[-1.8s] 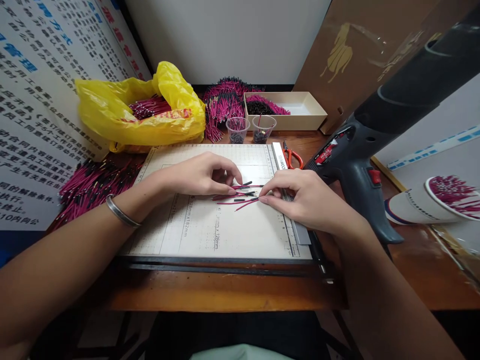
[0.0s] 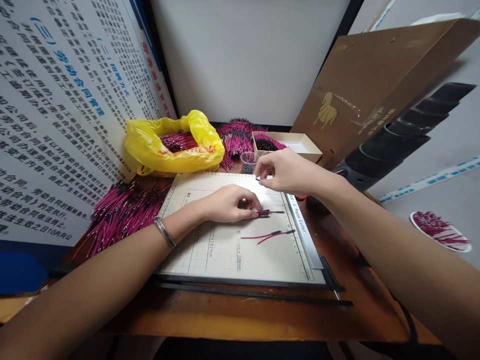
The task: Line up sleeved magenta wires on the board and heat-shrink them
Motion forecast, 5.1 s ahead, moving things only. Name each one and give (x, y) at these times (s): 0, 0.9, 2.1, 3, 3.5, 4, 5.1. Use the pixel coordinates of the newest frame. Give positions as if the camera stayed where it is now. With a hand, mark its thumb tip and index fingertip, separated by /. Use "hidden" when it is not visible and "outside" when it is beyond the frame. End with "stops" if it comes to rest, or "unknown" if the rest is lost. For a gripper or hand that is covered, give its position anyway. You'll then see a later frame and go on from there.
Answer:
black paper cutter blade arm: (251, 294) (251, 294) (236, 299) (237, 292) stops
right hand: (268, 182)/(258, 181) (273, 202)/(267, 199) (328, 313)/(313, 255) (324, 296)/(314, 260) (321, 296)/(311, 258) (322, 303)/(310, 256) (321, 300)/(318, 272)

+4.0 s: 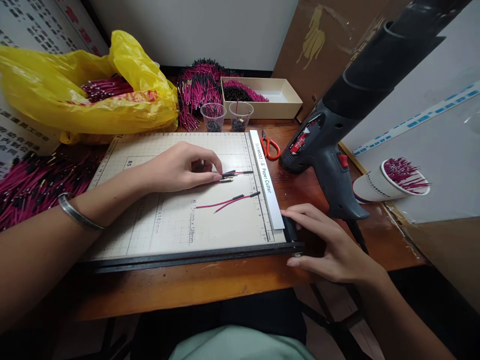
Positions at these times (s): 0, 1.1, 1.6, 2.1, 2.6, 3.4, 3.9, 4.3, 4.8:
right hand: (282, 258)/(275, 215) (282, 254)/(281, 230) (281, 255)/(277, 216) (281, 254)/(282, 217) (281, 253)/(284, 215) (280, 254)/(277, 208) (284, 261)/(283, 202) (254, 151)/(255, 136) (253, 163)/(247, 140)

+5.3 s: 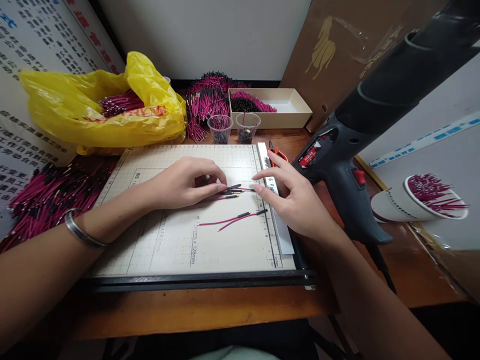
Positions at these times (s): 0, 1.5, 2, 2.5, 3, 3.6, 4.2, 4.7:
bunch of sleeved magenta wires: (230, 190) (227, 190) (225, 190) (228, 190) (220, 191) stops
magenta wire with black sleeve: (241, 218) (241, 218) (241, 218) (241, 218) (241, 218) (248, 213) (248, 217) (247, 227)
left hand: (226, 187)/(225, 191) (225, 183)/(221, 186) (224, 180)/(221, 184) (228, 191)/(226, 184) (223, 211)/(225, 184) (240, 219)/(239, 211) (245, 220)/(249, 221) (242, 226)/(255, 231)
right hand: (255, 186)/(250, 181) (248, 187)/(238, 179) (246, 192)/(242, 192) (253, 187)/(247, 185) (256, 196)/(255, 192) (254, 210)/(255, 216) (251, 217)/(250, 222) (248, 225)/(247, 227)

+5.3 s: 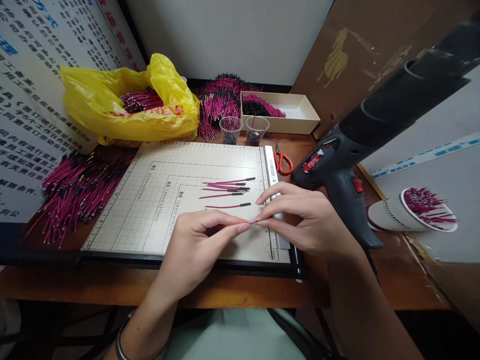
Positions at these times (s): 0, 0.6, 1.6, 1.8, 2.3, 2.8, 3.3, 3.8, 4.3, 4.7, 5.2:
bunch of sleeved magenta wires: (226, 188) (226, 188) (226, 188) (234, 187) (234, 190) (236, 191) (240, 192) (252, 195) (261, 205) stops
magenta wire with black sleeve: (251, 222) (253, 220) (237, 218) (257, 216) stops
magenta wire with black sleeve: (228, 207) (228, 207) (228, 207) (236, 207) (242, 209) (245, 210) hidden hidden hidden hidden hidden
left hand: (246, 224)/(256, 227) (245, 223)/(247, 232) (224, 209)/(225, 191) (240, 212)/(233, 187) (249, 222)/(240, 196) (252, 223)/(245, 197) (276, 231)/(263, 204) (252, 199)/(254, 205) (255, 200)/(252, 210) stops
right hand: (257, 218)/(258, 224) (260, 216)/(260, 221) (246, 213)/(245, 208) (248, 208)/(244, 207) (259, 197)/(256, 201) (269, 193)/(263, 187) (273, 194)/(268, 166) (272, 198)/(267, 167) (272, 198)/(265, 168) (273, 199)/(265, 169) (271, 203)/(263, 170)

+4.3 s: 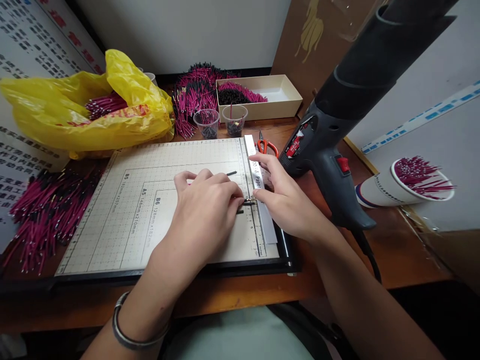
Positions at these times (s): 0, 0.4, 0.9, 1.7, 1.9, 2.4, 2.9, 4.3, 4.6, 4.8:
bunch of sleeved magenta wires: (247, 199) (247, 199) (244, 199) (245, 198) (231, 187) (236, 189) (246, 194) (228, 188) (222, 187) (221, 188)
magenta wire with black sleeve: (240, 212) (240, 212) (240, 212) (240, 212) (240, 212) (240, 212) (240, 212) (240, 212) (240, 212) (225, 211)
left hand: (237, 195)/(237, 206) (238, 194)/(238, 204) (235, 194)/(235, 204) (234, 193)/(234, 203) (228, 186)/(228, 194) (231, 187)/(234, 194) (239, 193)/(243, 194) (221, 184)/(222, 195) (216, 191)/(219, 173) (214, 211)/(213, 174)
right hand: (254, 191)/(244, 159) (256, 191)/(244, 160) (253, 195)/(242, 162) (255, 195)/(242, 163) (248, 189)/(241, 181) (242, 185)/(240, 192) (256, 168)/(249, 164) (252, 176)/(245, 169) stops

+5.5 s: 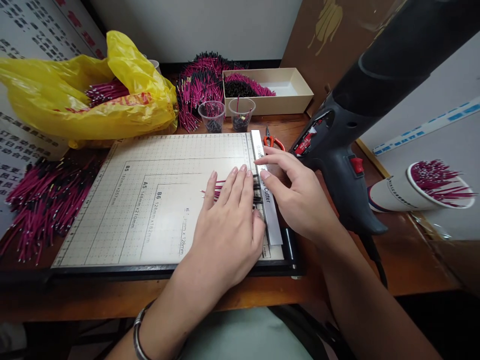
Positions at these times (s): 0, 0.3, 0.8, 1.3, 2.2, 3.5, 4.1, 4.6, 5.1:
magenta wire with black sleeve: (241, 206) (246, 205) hidden hidden (236, 210) (233, 211) (230, 211) (234, 211) (235, 210)
magenta wire with black sleeve: (244, 202) (248, 202) hidden hidden (235, 204) stops
left hand: (257, 206)/(251, 171) (241, 220)/(240, 186) (252, 232)/(248, 199) (261, 237)/(251, 203) (221, 196)/(224, 204) (223, 204)/(232, 205) (216, 201)/(222, 189) (217, 208)/(220, 211) (216, 208)/(219, 204)
right hand: (262, 172)/(251, 166) (260, 183)/(247, 170) (261, 207)/(238, 172) (262, 199)/(240, 171) (250, 202)/(244, 205) (246, 200)/(240, 209) (247, 199)/(240, 203) (250, 207)/(246, 213) (249, 196)/(242, 193)

